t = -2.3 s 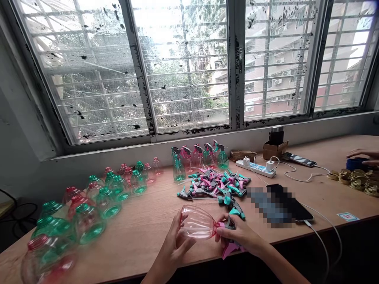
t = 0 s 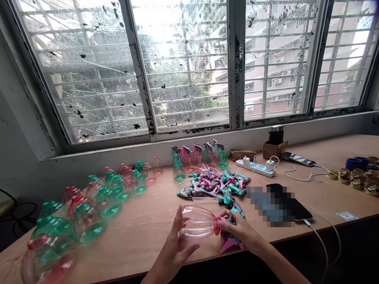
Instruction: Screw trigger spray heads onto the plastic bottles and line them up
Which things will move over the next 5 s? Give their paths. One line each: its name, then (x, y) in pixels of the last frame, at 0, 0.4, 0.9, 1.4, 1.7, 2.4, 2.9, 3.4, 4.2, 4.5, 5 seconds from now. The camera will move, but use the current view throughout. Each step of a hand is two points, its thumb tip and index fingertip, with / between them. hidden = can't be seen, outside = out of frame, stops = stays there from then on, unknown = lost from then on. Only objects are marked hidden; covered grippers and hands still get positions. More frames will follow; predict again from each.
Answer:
left hand: (194, 240)/(180, 207) (192, 237)/(181, 207) (192, 236)/(182, 207) (193, 239)/(181, 207) (194, 240)/(182, 207) (193, 238)/(181, 206) (192, 235)/(182, 207) (189, 232)/(186, 209) (189, 231)/(187, 217) (189, 229)/(188, 214) (188, 229)/(187, 211)
right hand: (219, 223)/(221, 222) (219, 221)/(221, 222) (219, 222)/(221, 223) (219, 221)/(221, 224) (217, 225)/(219, 226) (219, 217)/(219, 236) (219, 216)/(219, 232) (220, 212)/(220, 231) (221, 213)/(222, 235) (221, 212)/(221, 235) (221, 214)/(220, 230)

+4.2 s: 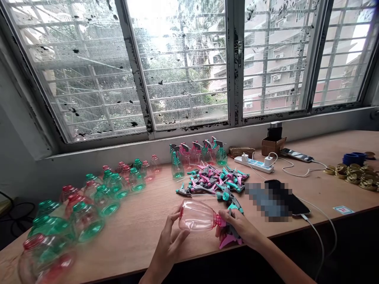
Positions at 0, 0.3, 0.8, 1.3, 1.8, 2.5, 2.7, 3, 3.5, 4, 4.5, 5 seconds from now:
left hand: (188, 228)/(186, 214) (188, 226)/(187, 211) (187, 226)/(186, 208) (187, 227)/(185, 208) (186, 226)/(187, 209) (188, 227)/(187, 213) (187, 226)/(187, 213) (188, 229)/(186, 213) (188, 230)/(185, 213) (186, 231)/(182, 207) (187, 230)/(176, 205) (186, 229)/(176, 204)
right hand: (219, 210)/(220, 231) (219, 208)/(219, 231) (219, 211)/(219, 227) (218, 211)/(219, 224) (220, 207)/(221, 218) (218, 211)/(219, 224) (218, 211)/(220, 223) (218, 213)/(220, 224) (220, 211)/(219, 225) (222, 210)/(221, 229) (216, 233)/(217, 219) (216, 219)/(220, 227)

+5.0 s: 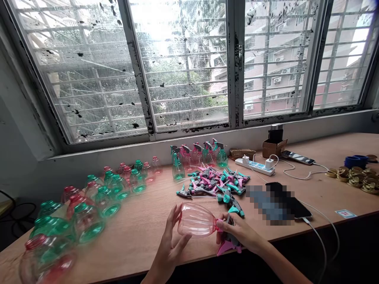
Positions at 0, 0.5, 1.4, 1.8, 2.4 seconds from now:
clear pink plastic bottle: (197, 219) (196, 222) (197, 224) (204, 213) (237, 164)
pink and grey trigger spray head: (227, 233) (227, 233) (228, 223) (235, 203) (240, 153)
left hand: (186, 231)/(176, 206) (188, 228)/(176, 205) (196, 240)/(189, 216) (192, 233)/(182, 207) (191, 234)/(187, 210)
right hand: (216, 222)/(220, 229) (215, 229)/(218, 224) (217, 215)/(218, 219) (230, 205)/(227, 201) (240, 153)/(241, 152)

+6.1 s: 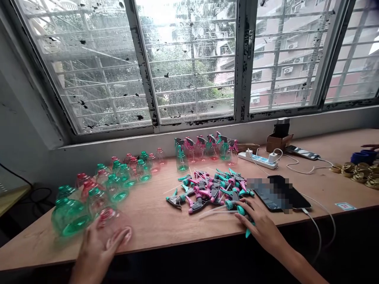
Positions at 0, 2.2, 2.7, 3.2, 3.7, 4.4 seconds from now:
clear pink plastic bottle: (114, 227) (175, 201) (181, 204) (181, 203) (194, 207) (200, 210)
pink and grey trigger spray head: hidden hidden (255, 200) (251, 203) (231, 205) (231, 204)
teal and grey trigger spray head: (245, 215) (222, 213) stops
left hand: (125, 226)/(105, 211) (182, 208)/(171, 190) (172, 203)/(172, 192) (169, 201)/(168, 192) (189, 214)/(184, 194) (196, 222)/(185, 192)

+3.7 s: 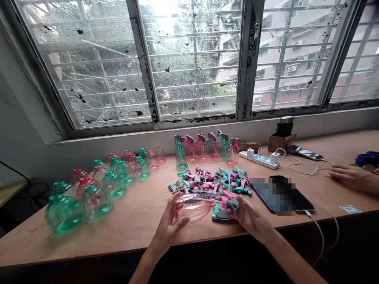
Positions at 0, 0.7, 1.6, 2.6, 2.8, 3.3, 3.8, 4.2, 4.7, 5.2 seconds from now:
clear pink plastic bottle: (192, 207) (199, 210) (197, 214) (198, 213) stops
left hand: (188, 214)/(183, 193) (195, 222)/(184, 190) (198, 231)/(184, 191) (195, 230)/(184, 193) stops
right hand: (236, 196)/(227, 194) (219, 209)/(219, 205) (219, 220)/(214, 205) (220, 215)/(217, 205) (220, 213)/(219, 205) (221, 210)/(220, 204) stops

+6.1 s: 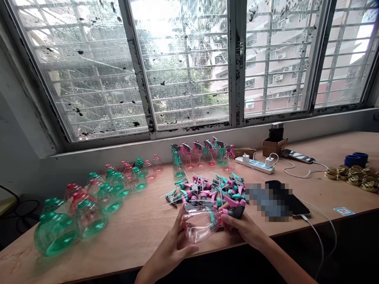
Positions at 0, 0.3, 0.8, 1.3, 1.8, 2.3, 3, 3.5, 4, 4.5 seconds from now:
right hand: (222, 215)/(222, 213) (220, 218)/(220, 213) (221, 217)/(221, 214) (221, 217)/(221, 213) (221, 217)/(221, 214) (220, 219)/(220, 214) (219, 221)/(218, 213) (219, 220)/(216, 211) (221, 213)/(225, 224) (222, 210)/(224, 218)

